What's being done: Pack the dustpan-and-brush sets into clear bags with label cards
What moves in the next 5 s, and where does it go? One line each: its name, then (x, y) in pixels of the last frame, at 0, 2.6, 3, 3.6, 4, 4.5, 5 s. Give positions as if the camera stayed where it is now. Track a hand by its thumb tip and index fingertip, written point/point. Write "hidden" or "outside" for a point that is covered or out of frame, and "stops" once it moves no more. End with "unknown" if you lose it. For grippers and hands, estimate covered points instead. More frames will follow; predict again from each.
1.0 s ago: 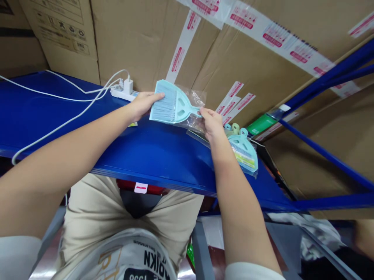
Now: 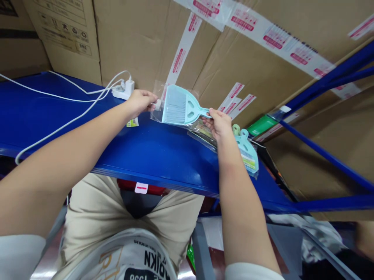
light blue dustpan-and-brush set: (183, 107) (174, 129) (174, 129) (169, 128) (168, 128) stops
clear plastic bag: (176, 106) (170, 130) (171, 130) (165, 128) (164, 128) stops
left hand: (157, 100)/(156, 99) (151, 109)/(154, 105) (148, 115)/(147, 112) unknown

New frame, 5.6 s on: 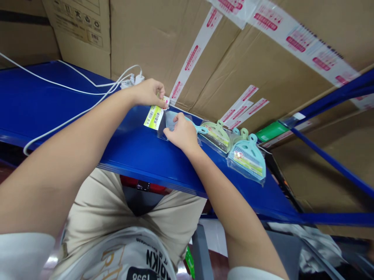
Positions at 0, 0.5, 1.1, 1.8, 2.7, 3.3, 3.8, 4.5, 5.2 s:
light blue dustpan-and-brush set: (181, 123) (183, 124) (179, 124) (175, 127) (174, 127) (174, 128) (182, 127) stops
clear plastic bag: (169, 126) (171, 126) (168, 128) (167, 130) (171, 129) (171, 129) (179, 128) stops
yellow and white label card: (155, 115) (160, 120) (152, 120) (159, 122) (166, 129) (170, 126) (174, 126) (180, 128) (182, 128)
left hand: (167, 109)/(163, 102) (165, 113)/(171, 108) (163, 120)/(164, 118) (166, 127)/(169, 122) (164, 126)/(166, 116) (169, 122)/(168, 111) (168, 126)/(168, 114) (169, 120)/(170, 111) (173, 125)/(171, 108)
right hand: (166, 130)/(169, 122) (169, 130)/(168, 123) (171, 128)/(171, 125) (172, 126)/(174, 124) (174, 125)/(175, 123) (174, 125)/(175, 123) (204, 119)/(206, 121) (202, 127)/(199, 128) (202, 128)/(199, 128)

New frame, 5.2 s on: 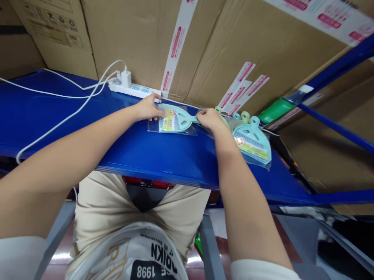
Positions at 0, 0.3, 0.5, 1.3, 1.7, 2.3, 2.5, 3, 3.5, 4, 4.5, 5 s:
right hand: (197, 117)/(195, 119) (197, 119)/(193, 121) (196, 120)/(193, 121) (195, 120)/(192, 122) (195, 120)/(192, 122) (195, 120)/(192, 122) (195, 120)/(192, 121) (195, 119)/(192, 122) (193, 115)/(196, 119) (192, 110)/(196, 117) stops

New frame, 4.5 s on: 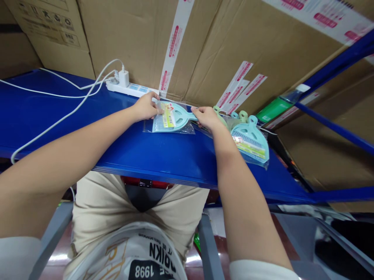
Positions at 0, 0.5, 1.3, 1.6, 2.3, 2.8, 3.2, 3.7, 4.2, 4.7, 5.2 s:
left hand: (163, 115)/(162, 103) (162, 115)/(163, 102) (153, 108)/(156, 100) (159, 108)/(162, 107) (159, 119)/(162, 117) (164, 117)/(163, 116) (158, 117)/(162, 113) (156, 117)/(160, 113) (150, 114)/(152, 110) (146, 115)/(150, 113) (150, 97)/(147, 94)
right hand: (189, 109)/(194, 117) (189, 110)/(194, 117) (190, 112)/(194, 118) (188, 114)/(194, 120) (188, 114)/(194, 120) (188, 114)/(193, 120) (189, 114)/(194, 120) (189, 114)/(194, 119) (196, 119)/(197, 116) (197, 121)/(197, 116) (199, 119)/(200, 114)

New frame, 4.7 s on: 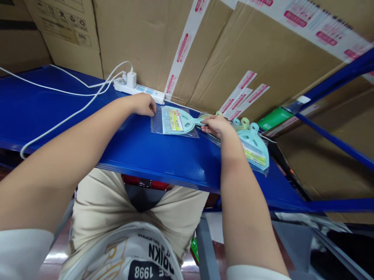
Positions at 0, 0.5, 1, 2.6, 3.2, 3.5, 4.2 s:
light blue dustpan-and-brush set: (178, 121) (180, 122) (152, 121) (66, 87) (73, 86) (66, 91) (66, 91)
clear plastic bag: (174, 122) (176, 122) (148, 122) (63, 92) (69, 91) (62, 95) (62, 95)
yellow and white label card: (175, 121) (178, 120) (152, 120) (74, 97) (73, 93) (67, 92) (67, 92)
bagged green dustpan-and-brush set: (213, 134) (213, 134) (213, 134) (213, 134) (213, 134) (215, 125) (185, 126)
left hand: (152, 116)/(154, 114) (157, 99)/(153, 96) (108, 102)/(92, 75) (76, 109)/(78, 102) (78, 99)/(68, 93) unknown
right hand: (201, 125)/(201, 120) (203, 123)/(204, 118) (179, 113)/(177, 109) (194, 100)/(189, 99) (225, 111)/(222, 110) (209, 123)/(212, 121) (187, 122)/(195, 119)

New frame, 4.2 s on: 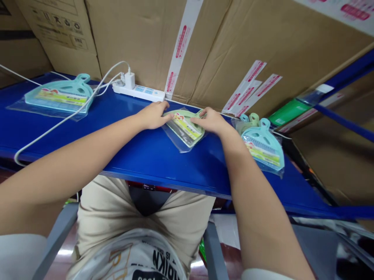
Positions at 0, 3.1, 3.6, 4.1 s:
bagged green dustpan-and-brush set: (185, 127) (177, 127) stops
left hand: (170, 116)/(170, 110) (167, 120)/(170, 117) stops

